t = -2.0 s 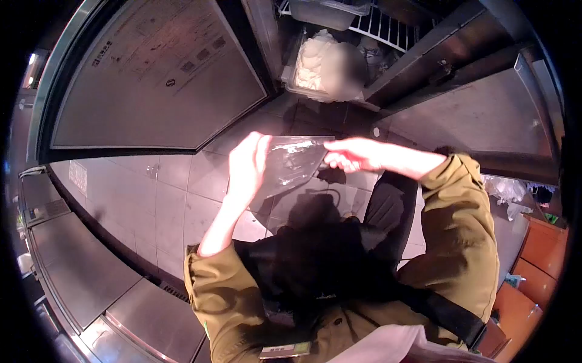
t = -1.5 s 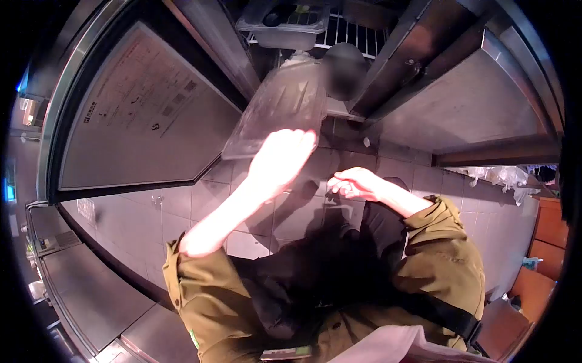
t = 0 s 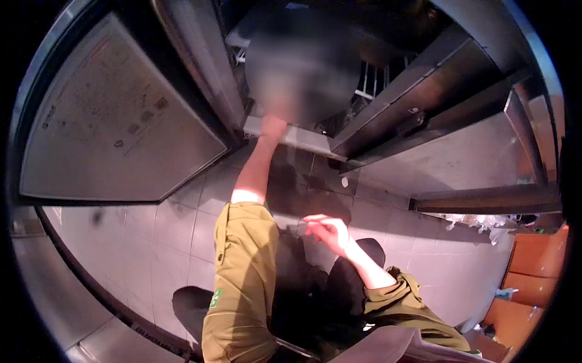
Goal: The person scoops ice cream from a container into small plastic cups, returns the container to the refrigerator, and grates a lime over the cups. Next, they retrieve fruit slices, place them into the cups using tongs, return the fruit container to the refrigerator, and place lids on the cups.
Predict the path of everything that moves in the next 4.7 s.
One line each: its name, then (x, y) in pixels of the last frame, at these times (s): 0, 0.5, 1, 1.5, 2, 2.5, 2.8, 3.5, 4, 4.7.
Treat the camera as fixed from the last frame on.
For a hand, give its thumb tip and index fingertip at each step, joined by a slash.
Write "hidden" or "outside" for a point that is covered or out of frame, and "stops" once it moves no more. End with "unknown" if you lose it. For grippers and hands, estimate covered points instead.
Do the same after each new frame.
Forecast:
steel refrigerator door: (109, 123) (109, 123) (116, 122) (110, 118) (87, 97) stops
clear rectangular plastic container: (284, 51) (284, 51) (284, 51) (284, 51) (284, 51) (287, 66) (282, 107) hidden hidden hidden
clear plastic lid with white label: (289, 35) (289, 35) (289, 35) (289, 35) (289, 35) (320, 37) (416, 171) hidden hidden hidden
metal grater with black handle: (278, 28) (278, 28) (278, 28) (278, 28) (278, 28) (281, 65) (283, 105) hidden hidden hidden
left hand: (283, 117)/(288, 99) (268, 184)/(263, 191) unknown
right hand: (310, 225)/(304, 218) (286, 215)/(285, 210) (286, 228)/(286, 215) (319, 168)/(310, 173) (343, 19)/(343, 24) (385, 50)/(382, 55) (496, 228)/(493, 228) unknown

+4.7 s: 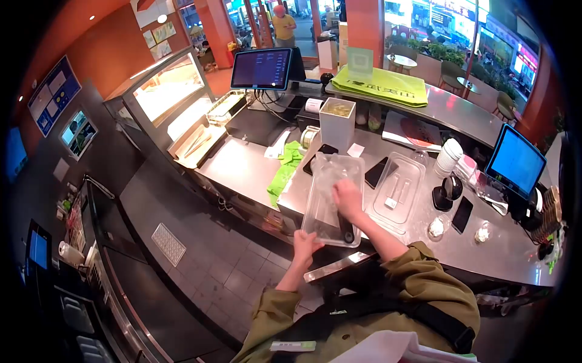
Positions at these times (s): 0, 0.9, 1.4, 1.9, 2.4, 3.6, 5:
metal grater with black handle: (342, 218) (340, 192) (340, 192) (347, 190) (311, 188) (495, 236) (496, 227)
clear disposable plastic glove: (334, 174) (359, 180) (391, 173) (382, 166) (338, 194) (514, 252) (515, 240)
left hand: (313, 233)/(305, 232) (374, 203)/(378, 196) (393, 215)/(394, 211) (359, 202)/(345, 194) (325, 211)/(313, 207) (487, 262)/(483, 255) (483, 258)/(480, 244)
right hand: (334, 190)/(336, 188) (371, 194)/(364, 184) (416, 164)/(395, 150) (372, 154)/(372, 150) (333, 173)/(336, 170) (518, 232)/(511, 228) (511, 223)/(512, 215)

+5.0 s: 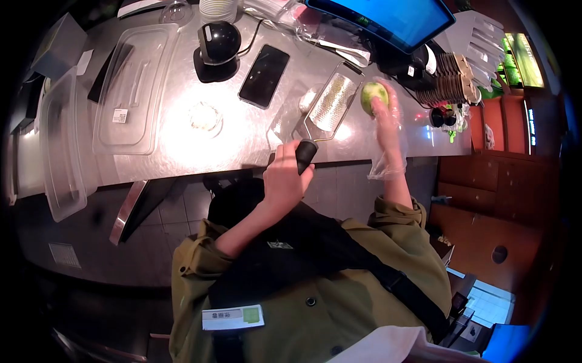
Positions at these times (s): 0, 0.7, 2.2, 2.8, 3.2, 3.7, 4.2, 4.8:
metal grater with black handle: (326, 113) (335, 115) (327, 110) (318, 122) (315, 118) (315, 121) (307, 114) (311, 113)
green lime: (374, 98) (370, 101) (358, 92) (341, 93) (344, 96) (346, 92) (333, 97) (336, 91)
clear disposable plastic glove: (387, 132) (380, 130) (367, 122) (356, 119) (357, 121) (359, 117) (350, 118) (350, 114)
left hand: (310, 166)/(298, 138) (333, 161)/(337, 157) (336, 164)/(326, 157) (335, 170)/(322, 159) (335, 169)/(323, 157) (334, 172)/(320, 162) (331, 163)/(324, 155) (331, 165)/(323, 157)
right hand: (375, 98)/(378, 81) (367, 102)/(373, 87) (370, 86)/(359, 78) (336, 91)/(344, 76) (340, 95)/(348, 79) (339, 92)/(346, 78) (330, 92)/(335, 78) (330, 91)/(335, 77)

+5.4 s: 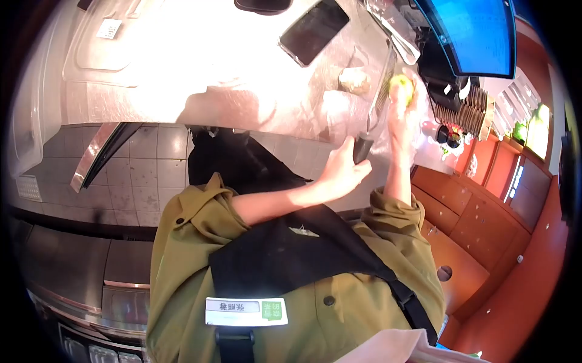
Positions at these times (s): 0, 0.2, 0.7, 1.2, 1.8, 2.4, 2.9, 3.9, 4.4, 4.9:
metal grater with black handle: (378, 100) (377, 98) (381, 103) (379, 105) (387, 108) (249, 92) (239, 73) (236, 58) (234, 59) (230, 64)
green lime: (401, 89) (396, 96) (407, 89) (404, 92) (412, 99) (258, 49) (241, 49) (272, 33) (245, 41) (228, 42)
clear disposable plastic glove: (406, 118) (402, 124) (408, 118) (406, 120) (410, 128) (301, 92) (272, 86) (301, 78) (271, 83) (252, 82)
left hand: (368, 161)/(350, 135) (369, 161)/(355, 140) (365, 165)/(349, 136) (365, 166)/(348, 142) (364, 170)/(357, 158) (277, 184)/(274, 165) (264, 174)/(261, 148) (263, 170)/(250, 141) (261, 171)/(250, 145) (259, 176)/(247, 146)
right hand: (398, 86)/(407, 74) (396, 89)/(406, 77) (409, 84)/(417, 74) (413, 90)/(419, 80) (422, 97)/(426, 87) (259, 56)/(262, 12) (238, 59)/(237, 11) (287, 13)/(272, 8) (233, 45)/(246, 4) (212, 41)/outside

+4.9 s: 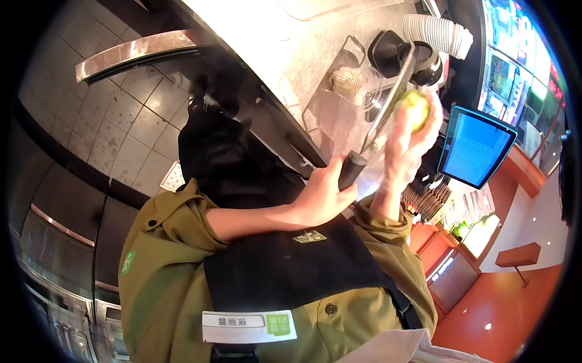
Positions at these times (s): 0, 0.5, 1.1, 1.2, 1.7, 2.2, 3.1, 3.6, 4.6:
metal grater with black handle: (384, 109) (384, 111) (381, 108) (382, 114) (377, 110) (380, 111) (406, 119) hidden hidden
green lime: (414, 111) (417, 104) (411, 109) (420, 104) (404, 114) (417, 114) (446, 142) outside hidden
clear disposable plastic glove: (409, 141) (418, 133) (414, 135) (419, 134) (409, 141) (415, 144) (447, 174) (424, 20) hidden
left hand: (353, 189)/(349, 163) (350, 184)/(350, 162) (347, 184)/(346, 161) (347, 184)/(346, 161) (346, 184)/(345, 164) (347, 183)/(346, 161) (364, 189)/(367, 168) unknown
right hand: (409, 102)/(431, 90) (411, 98)/(434, 85) (411, 98)/(434, 84) (413, 100)/(434, 87) (405, 107)/(425, 92) (413, 110)/(432, 95) (464, 148)/(473, 136) unknown

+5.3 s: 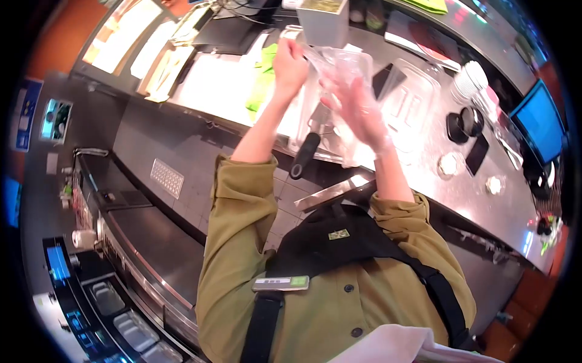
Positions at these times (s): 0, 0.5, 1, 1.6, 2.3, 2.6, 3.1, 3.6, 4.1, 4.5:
clear rectangular plastic container: (332, 109) (332, 109) (332, 109) (332, 109) (346, 161) (377, 241) (406, 224) (414, 171) hidden hidden
clear plastic lid with white label: (406, 109) (406, 109) (435, 106) (332, 100) (353, 157) (384, 238) (407, 222) (414, 164) hidden hidden
metal grater with black handle: (318, 127) (318, 127) (318, 127) (318, 127) (348, 189) (392, 259) (401, 249) (406, 184) hidden hidden
green lime: hidden (348, 81) (348, 81) (348, 81) (347, 115) (378, 211) (408, 205) hidden hidden hidden
clear disposable plastic glove: (350, 95) (333, 89) (334, 99) hidden hidden hidden hidden hidden hidden hidden
left hand: (297, 48)/(296, 48) (302, 51)/(308, 47) (343, 105)/(346, 95) (302, 105)/(297, 104) (335, 207)/(331, 192) (387, 293)/(378, 284) (396, 239)/(393, 235) (398, 169)/(401, 167) (395, 179)/(400, 177) (450, 196)/(442, 180)
right hand: (362, 79)/(339, 68) (417, 138)/(424, 142) (461, 137)/(462, 132) (362, 120)/(375, 115) (393, 177)/(393, 168) (423, 254)/(422, 241) (422, 230)/(422, 227) (426, 171)/(425, 169) (427, 235)/(423, 226) (455, 260)/(453, 253)

